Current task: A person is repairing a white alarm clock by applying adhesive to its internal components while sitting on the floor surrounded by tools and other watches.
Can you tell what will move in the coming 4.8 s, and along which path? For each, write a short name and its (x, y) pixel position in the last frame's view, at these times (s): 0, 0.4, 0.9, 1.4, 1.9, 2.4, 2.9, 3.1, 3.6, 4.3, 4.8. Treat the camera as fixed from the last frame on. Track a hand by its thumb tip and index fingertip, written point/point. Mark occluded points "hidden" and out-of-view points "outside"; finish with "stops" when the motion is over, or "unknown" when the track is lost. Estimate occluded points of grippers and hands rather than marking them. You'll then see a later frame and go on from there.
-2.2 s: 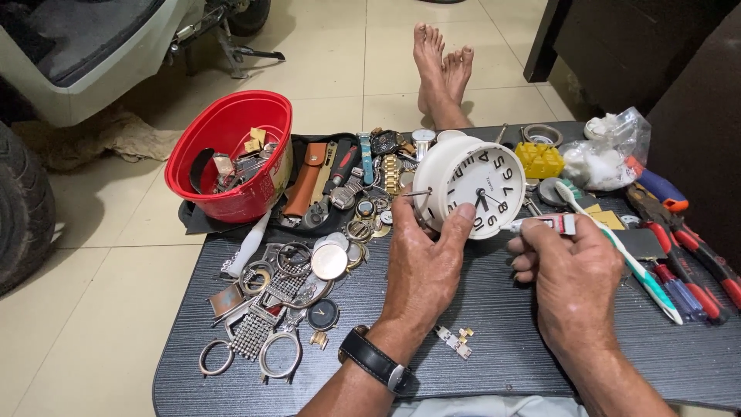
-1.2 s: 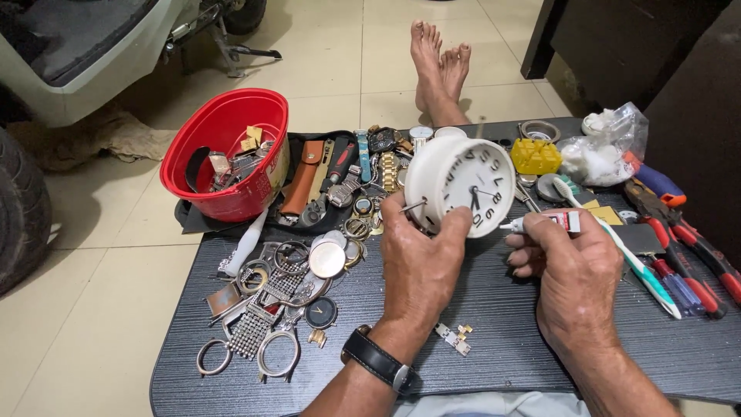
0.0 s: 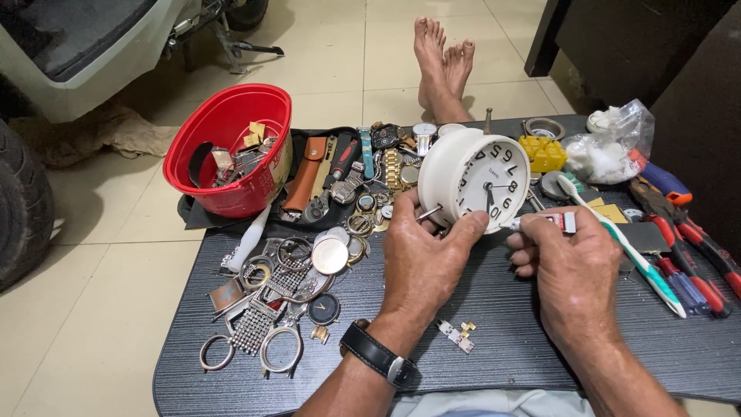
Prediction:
small red and white glue tube: (545, 222) (530, 225) (537, 224) (560, 219) (550, 220) (549, 221) (549, 222) (546, 222) (540, 220) (536, 222) (547, 219)
left hand: (478, 222)/(433, 192) (478, 225)/(432, 191) (476, 225)/(431, 191) (472, 227)/(422, 184) (465, 218)/(431, 198) (469, 213)/(420, 186) (472, 224)/(418, 184) (472, 227)/(418, 183) (472, 228)/(416, 182) (474, 229)/(420, 187) (474, 229)/(421, 186)
right hand: (529, 221)/(528, 222) (514, 225)/(513, 226) (519, 226)/(520, 224) (549, 213)/(549, 215) (538, 217)/(537, 218) (538, 218)/(534, 219) (540, 219)/(534, 219) (533, 219)/(533, 221) (524, 219)/(528, 221) (521, 222)/(521, 225) (532, 219)/(533, 218)

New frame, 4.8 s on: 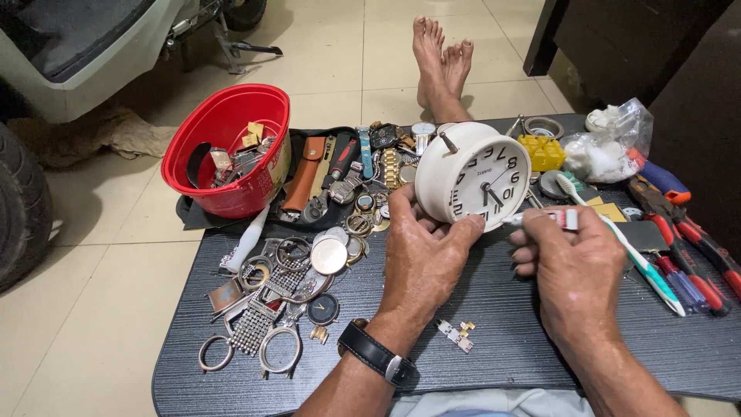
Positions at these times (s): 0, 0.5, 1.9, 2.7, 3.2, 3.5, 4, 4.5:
small red and white glue tube: (546, 218) (568, 213) (524, 222) (573, 213) (544, 222) (538, 222) stops
left hand: (473, 228)/(421, 185) (475, 228)/(423, 185) (470, 218)/(427, 186) (468, 219)/(431, 181) (464, 233)/(425, 175) (480, 217)/(429, 176) stops
right hand: (531, 217)/(533, 217) (553, 208)/(561, 208) (506, 224)/(509, 221) (562, 208)/(568, 207) (531, 218)/(528, 219) (527, 220)/(522, 220) (527, 219)/(520, 222) (523, 227)/(526, 231)

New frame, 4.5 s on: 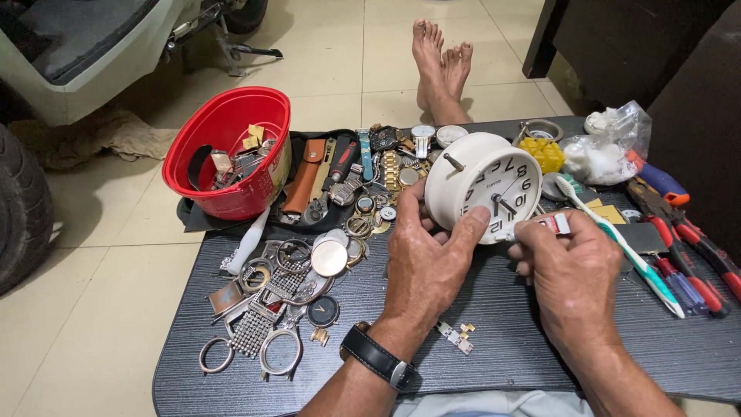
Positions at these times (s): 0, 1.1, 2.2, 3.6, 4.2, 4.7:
small red and white glue tube: (537, 227) (538, 228) (582, 216) (570, 221) (563, 218) (555, 220)
left hand: (480, 219)/(434, 180) (479, 220)/(433, 181) (477, 211)/(432, 170) (490, 235)/(434, 171) (460, 218)/(433, 179) (421, 197)/(440, 225)
right hand: (523, 229)/(526, 233) (520, 233)/(525, 234) (573, 210)/(573, 213) (565, 214)/(557, 216) (556, 214)/(553, 214) (546, 215)/(541, 213)

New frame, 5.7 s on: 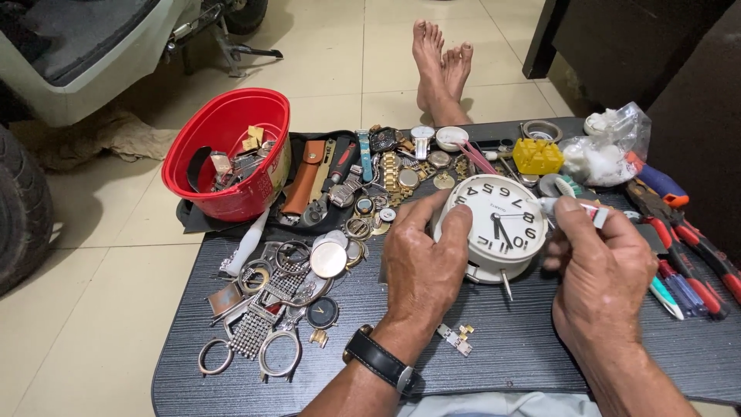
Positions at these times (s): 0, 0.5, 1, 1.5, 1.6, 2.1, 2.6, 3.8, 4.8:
white alarm clock: (492, 226) (493, 225) (494, 226) (492, 227) (492, 227) (502, 223) (500, 203) (479, 206) (488, 210)
small red and white glue tube: (575, 210) (558, 191) (577, 205) (585, 206) (583, 204) (590, 202) (592, 190) (576, 207) (583, 208)
left hand: (461, 213)/(447, 195) (463, 210)/(448, 195) (464, 210)/(448, 197) (463, 211)/(447, 194) (459, 210)/(447, 194) (480, 205)/(460, 177) (512, 239)/(450, 177) (472, 205)/(427, 199) (482, 214)/(434, 191)
right hand: (566, 206)/(563, 210) (546, 191)/(547, 188) (565, 199)/(565, 204) (581, 196)/(575, 202) (578, 195)/(575, 203) (593, 195)/(581, 195) (612, 188)/(597, 184) (579, 196)/(568, 201) (569, 205)/(567, 202)

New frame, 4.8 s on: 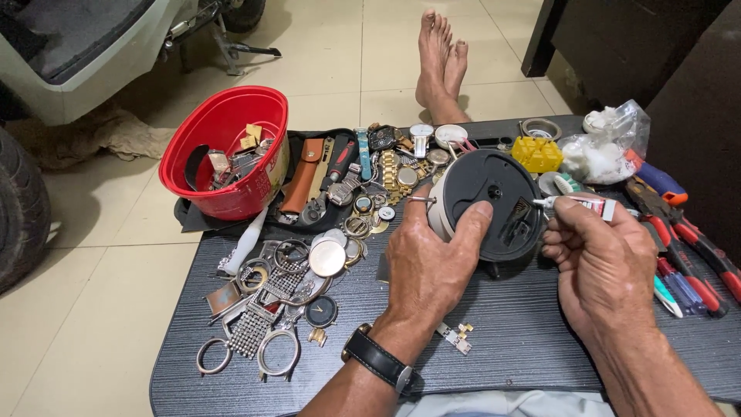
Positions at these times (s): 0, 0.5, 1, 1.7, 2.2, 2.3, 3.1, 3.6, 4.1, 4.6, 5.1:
white alarm clock: (486, 207) (486, 207) (486, 208) (485, 208) (486, 209) (488, 209) (492, 214) (495, 226) (505, 206) (459, 199) (463, 204)
small red and white glue tube: (581, 205) (585, 207) (583, 220) (590, 221) (575, 207) (560, 207) (581, 203) (570, 203) (585, 204) (547, 213) (549, 215)
left hand: (480, 211)/(432, 188) (470, 206)/(431, 192) (470, 207)/(435, 193) (468, 207)/(434, 198) (467, 205)/(436, 197) (467, 205)/(439, 199) (458, 188)/(440, 201) (463, 195)/(440, 215) (469, 226)/(452, 172) (506, 213)/(421, 154) (477, 188)/(416, 163)
right hand: (568, 202)/(566, 200) (584, 198)/(573, 201) (573, 215)/(572, 219) (583, 212)/(579, 216) (554, 216)/(572, 196) (528, 228)/(563, 195) (580, 203)/(572, 197) (556, 208)/(564, 196) (573, 202)/(574, 203) (540, 215)/(535, 207) (547, 216)/(537, 211)

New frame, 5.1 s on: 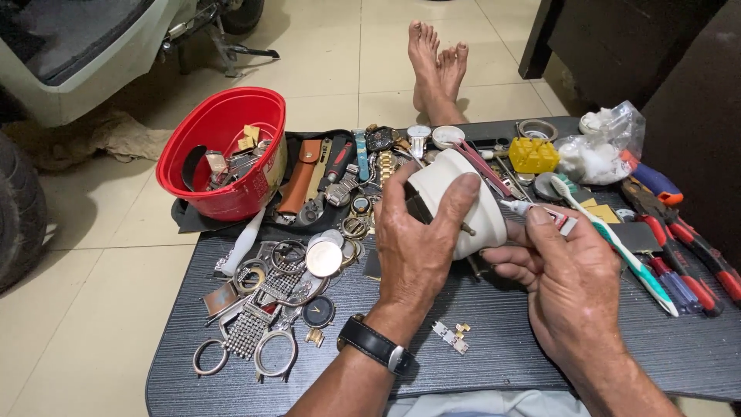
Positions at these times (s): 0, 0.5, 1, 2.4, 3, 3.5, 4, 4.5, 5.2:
small red and white glue tube: (544, 214) (558, 225) (548, 231) (542, 210) (543, 206) (543, 194) (542, 183) (541, 185) (536, 179)
left hand: (471, 188)/(412, 164) (454, 188)/(411, 150) (460, 193)/(411, 164) (459, 189)/(412, 161) stops
right hand: (542, 216)/(533, 211) (560, 219)/(551, 217) (554, 221)/(538, 228) (539, 201)/(529, 199) (539, 197)/(528, 195) (534, 182)/(526, 183) (530, 175)/(524, 173) (528, 177)/(522, 175) (527, 171)/(524, 171)

